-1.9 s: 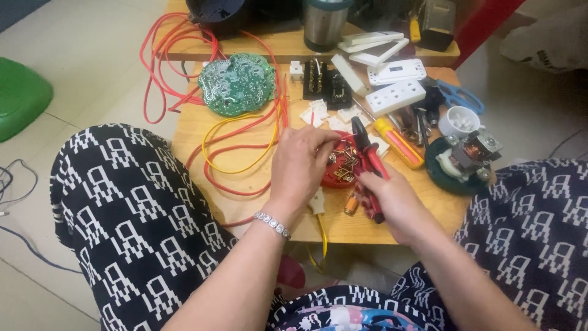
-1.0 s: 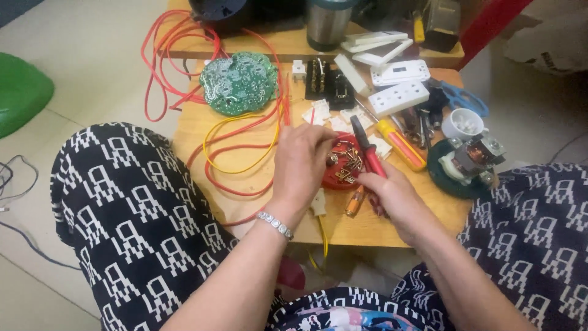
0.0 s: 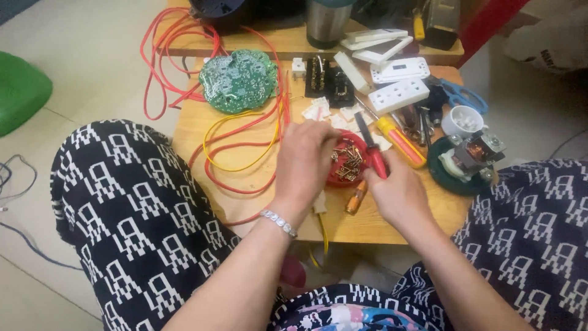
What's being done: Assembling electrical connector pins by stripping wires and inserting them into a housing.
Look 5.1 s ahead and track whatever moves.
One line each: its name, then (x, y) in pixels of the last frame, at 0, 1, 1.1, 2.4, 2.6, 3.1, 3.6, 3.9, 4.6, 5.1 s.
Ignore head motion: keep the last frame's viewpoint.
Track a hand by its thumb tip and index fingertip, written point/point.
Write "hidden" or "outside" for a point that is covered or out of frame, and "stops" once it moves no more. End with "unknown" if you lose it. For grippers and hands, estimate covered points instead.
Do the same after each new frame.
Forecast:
red and black pliers: (373, 154) (414, 141) (402, 144) (384, 161) stops
left hand: (334, 140)/(339, 140) (324, 135)/(327, 133) (327, 134)/(332, 133) (340, 156)/(345, 157) (341, 156)/(346, 157) (343, 157)/(349, 154) (342, 164)/(346, 160) (344, 166)/(346, 161) (350, 168)/(352, 164) (347, 162)/(349, 157)
right hand: (364, 175)/(372, 166) (399, 153)/(400, 154) (386, 156)/(382, 150) (383, 152)/(377, 157) (398, 144)/(389, 155) (369, 159)/(363, 168) (382, 155)/(373, 172) (363, 166)/(360, 162) (368, 169)/(371, 177) (372, 157)/(367, 170)

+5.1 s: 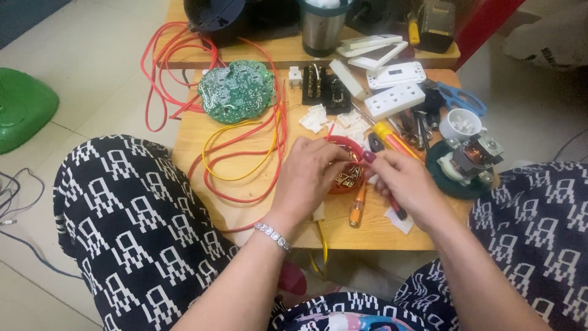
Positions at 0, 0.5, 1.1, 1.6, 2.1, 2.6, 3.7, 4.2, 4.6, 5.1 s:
left hand: (345, 166)/(347, 162) (351, 166)/(352, 161) (335, 157)/(338, 151) (330, 152)/(336, 153) (327, 159)/(335, 161) (339, 176)/(340, 169) (343, 166)/(346, 165) (353, 165)/(347, 164) (352, 163)/(346, 160) (340, 163)/(338, 161)
right hand: (370, 162)/(365, 174) (371, 161)/(368, 172) (394, 142)/(386, 151) (398, 138)/(386, 133) (374, 159)/(368, 158) (369, 169)/(371, 179) (375, 162)/(372, 173) (374, 163)/(392, 173) (375, 158)/(369, 160) (369, 164)/(374, 155)

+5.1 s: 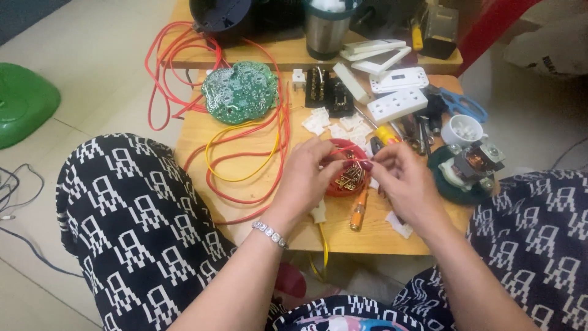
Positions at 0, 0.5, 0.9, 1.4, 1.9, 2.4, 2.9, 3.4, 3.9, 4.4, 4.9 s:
right hand: (372, 166)/(377, 158) (373, 160)/(370, 174) (377, 151)/(367, 158) (363, 169)/(367, 181) (370, 165)/(365, 174) (372, 161)/(367, 172) (386, 162)/(379, 169) (373, 167)/(364, 152) (373, 170)/(364, 158) stops

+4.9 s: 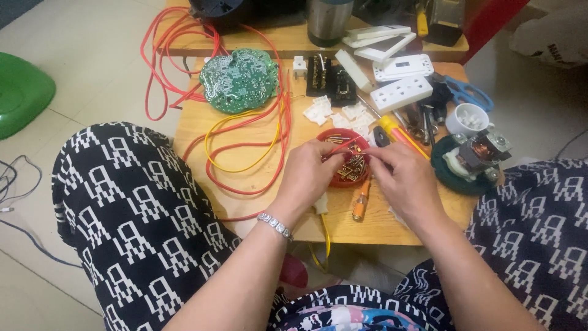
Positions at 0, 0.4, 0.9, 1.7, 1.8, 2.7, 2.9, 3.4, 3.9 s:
left hand: (340, 161)/(350, 153) (340, 162)/(348, 154) (321, 151)/(326, 145) (308, 146)/(312, 139) (310, 143)/(314, 141) (329, 156)/(330, 150) (333, 158)/(336, 153) stops
right hand: (372, 160)/(364, 153) (378, 158)/(367, 149) (384, 163)/(380, 155) (376, 164)/(372, 158) (375, 165)/(371, 158) (358, 146)/(348, 134) (364, 149)/(356, 140) (362, 152)/(353, 141) (358, 157)/(352, 147)

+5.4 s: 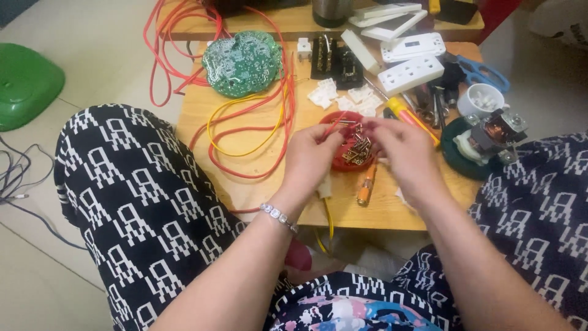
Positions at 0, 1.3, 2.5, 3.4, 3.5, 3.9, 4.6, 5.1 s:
red and black pliers: (390, 114) (390, 114) (390, 114) (396, 135) (397, 136) (399, 143) (407, 142) (383, 153)
left hand: (344, 138)/(348, 132) (353, 143)/(354, 140) (350, 136)/(353, 129) (346, 137)/(350, 134) (345, 139)/(349, 135) (337, 134)/(344, 135) (333, 127)/(336, 131) (334, 130)/(338, 128)
right hand: (373, 135)/(361, 126) (361, 126)/(359, 126) (376, 117)/(369, 121) (382, 117)/(373, 117) (387, 118)/(377, 119) (387, 180)/(421, 159) (402, 163)/(401, 153) (381, 184)/(381, 163)

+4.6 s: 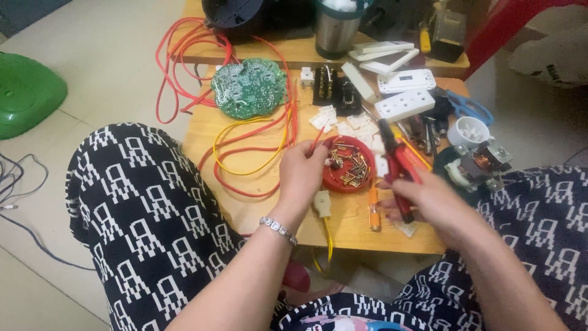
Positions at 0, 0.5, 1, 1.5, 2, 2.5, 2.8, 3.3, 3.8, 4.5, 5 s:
red and black pliers: (397, 163) (376, 172) (368, 169) (367, 170) (369, 170) (368, 170) (368, 170) (368, 170) (369, 170) (365, 164) (365, 165)
right hand: (392, 182)/(392, 172) (373, 202)/(373, 182) (363, 200)/(373, 169) (364, 203)/(371, 169) (365, 204)/(370, 171) (366, 198)/(367, 171) (366, 200)/(370, 171) (366, 199)/(369, 170) (362, 198)/(366, 167) (369, 192)/(377, 149) (369, 193)/(378, 150)

